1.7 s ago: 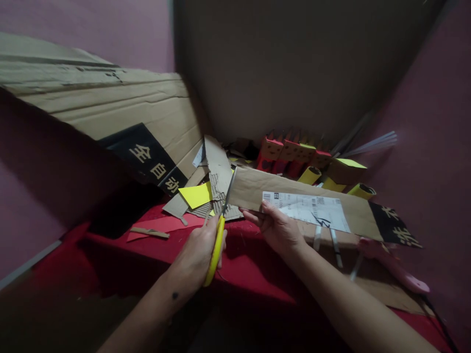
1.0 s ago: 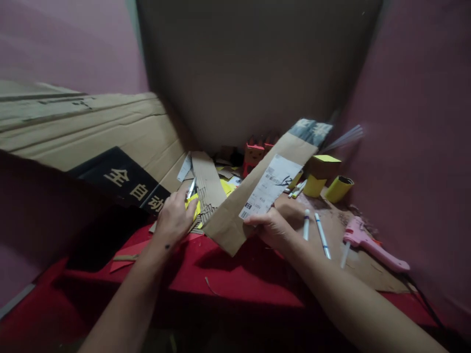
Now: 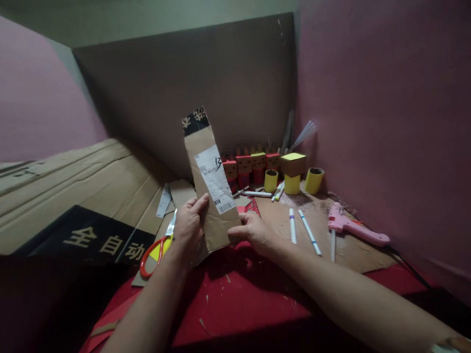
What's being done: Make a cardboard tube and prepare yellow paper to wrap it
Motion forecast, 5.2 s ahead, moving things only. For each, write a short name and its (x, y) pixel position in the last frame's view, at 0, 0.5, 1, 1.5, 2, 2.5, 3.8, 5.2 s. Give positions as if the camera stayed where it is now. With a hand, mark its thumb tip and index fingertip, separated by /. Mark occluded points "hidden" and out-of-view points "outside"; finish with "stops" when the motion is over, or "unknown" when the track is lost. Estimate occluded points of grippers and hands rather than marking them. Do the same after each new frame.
cardboard strip with white shipping label: (211, 181) (197, 177) (200, 195) (219, 199) (217, 204) (210, 208) (210, 195) (213, 192)
left hand: (210, 195)/(212, 196) (208, 204)/(209, 203) (211, 201)/(205, 200) (219, 218)/(226, 212) (223, 227)/(223, 213) (213, 241)/(212, 233) (213, 234)/(212, 223) (209, 234)/(209, 222)
right hand: (228, 234)/(225, 226) (229, 224)/(223, 217) (233, 218)/(227, 204) (239, 222)/(228, 204) (225, 232)/(221, 224) (224, 238)/(219, 234) (222, 234)/(222, 228) (224, 232)/(222, 233)

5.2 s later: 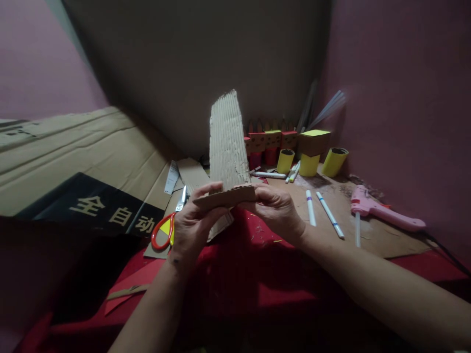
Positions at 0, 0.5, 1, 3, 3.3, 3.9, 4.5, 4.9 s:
cardboard strip with white shipping label: (229, 162) (238, 156) (249, 146) (225, 153) (236, 153) (231, 164) (226, 168) (222, 154)
left hand: (224, 207)/(223, 194) (231, 210)/(232, 205) (225, 201)/(230, 200) unknown
right hand: (241, 205)/(239, 206) (252, 185)/(253, 167) (240, 203)/(242, 193) (241, 217)/(233, 219) (241, 215)/(233, 222) (242, 212)/(229, 212) (246, 211)/(233, 212) (245, 210)/(240, 212)

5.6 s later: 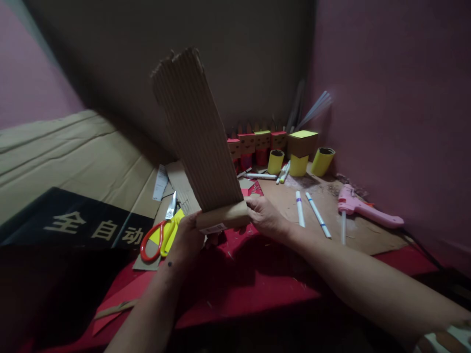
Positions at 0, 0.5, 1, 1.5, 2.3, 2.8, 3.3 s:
cardboard strip with white shipping label: (206, 159) (206, 158) (214, 164) (218, 170) (211, 173) (218, 174) (223, 168)
left hand: (219, 223)/(222, 227) (218, 225)/(217, 230) (224, 232)/(223, 223) (230, 231)/(226, 223) (224, 221)/(226, 229) (229, 224)/(230, 225) unknown
right hand: (239, 212)/(240, 219) (234, 213)/(235, 226) (237, 226)/(234, 224) (233, 224)/(224, 224) (245, 208)/(233, 208) (228, 216)/(229, 208) (223, 225)/(228, 200)

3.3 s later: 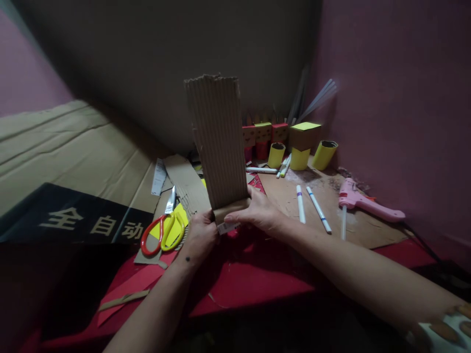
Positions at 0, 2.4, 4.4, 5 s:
cardboard strip with white shipping label: (222, 162) (202, 166) (205, 142) (206, 143)
right hand: (223, 221)/(228, 195) (239, 203)/(238, 211) (237, 218)/(235, 217) (237, 219)/(236, 220)

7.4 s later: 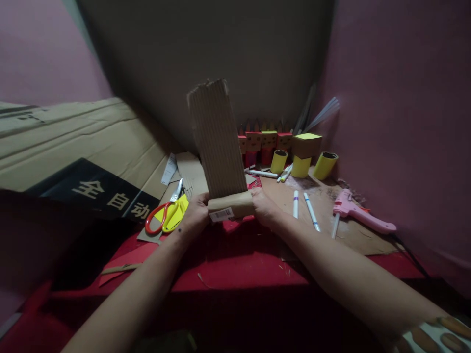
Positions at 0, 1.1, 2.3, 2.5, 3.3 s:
scissors with red and yellow handles: (168, 212) (168, 212) (147, 245) (142, 254) (161, 246)
cardboard strip with white shipping label: (222, 160) (220, 161) (213, 154) (212, 156) (205, 157)
left hand: (227, 210)/(228, 204) (212, 221)/(226, 215) unknown

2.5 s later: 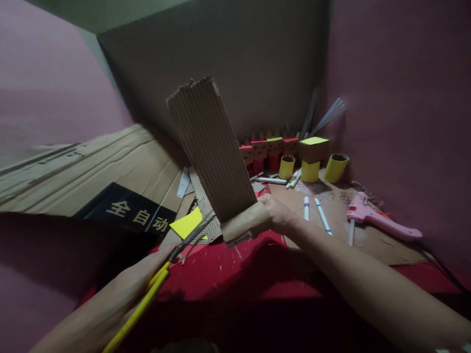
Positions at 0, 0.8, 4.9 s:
scissors with red and yellow handles: (166, 267) (182, 260) (201, 270)
cardboard strip with white shipping label: (221, 172) (214, 174) (241, 253)
left hand: (184, 244)/(195, 252) (203, 236)/(211, 241) (200, 265)/(201, 274)
right hand: (244, 216)/(236, 217) (246, 224)/(237, 223) (238, 251)/(240, 245)

